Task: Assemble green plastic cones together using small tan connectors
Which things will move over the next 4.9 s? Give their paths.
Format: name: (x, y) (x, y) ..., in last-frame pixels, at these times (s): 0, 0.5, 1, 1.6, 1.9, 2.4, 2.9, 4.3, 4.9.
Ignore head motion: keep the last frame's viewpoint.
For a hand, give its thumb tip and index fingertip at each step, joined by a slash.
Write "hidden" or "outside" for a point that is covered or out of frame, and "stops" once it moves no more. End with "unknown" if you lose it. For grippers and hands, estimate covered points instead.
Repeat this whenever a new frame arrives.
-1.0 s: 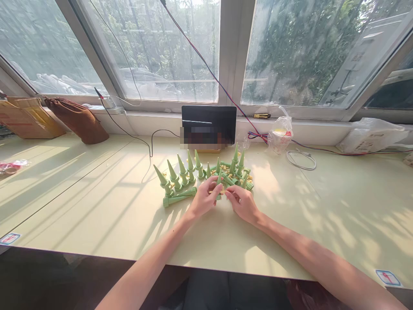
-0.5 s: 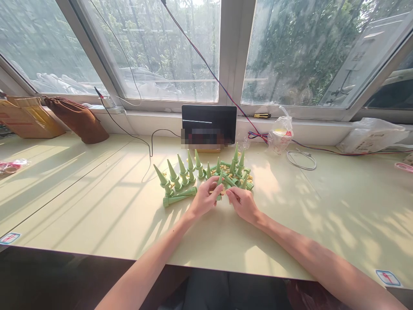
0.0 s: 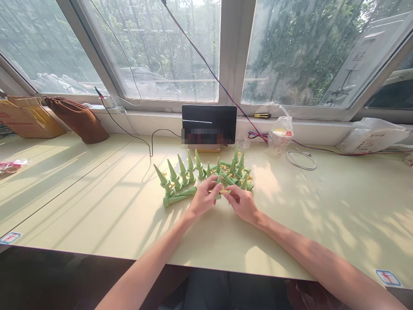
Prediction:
left hand: (222, 184)/(222, 180) (223, 186)/(224, 182) (223, 184)/(223, 181) (223, 185)/(224, 181) (223, 184)/(223, 179) (223, 185)/(224, 181) (224, 187)/(225, 182) (225, 188)/(226, 180) (228, 193)/(228, 192)
right hand: (226, 195)/(225, 193) (227, 193)/(225, 199) (226, 194)/(225, 189) (227, 193)/(225, 197) (227, 193)/(225, 193) (226, 194)/(224, 196) (228, 192)/(226, 201) (229, 193)/(230, 203) (231, 190)/(232, 200)

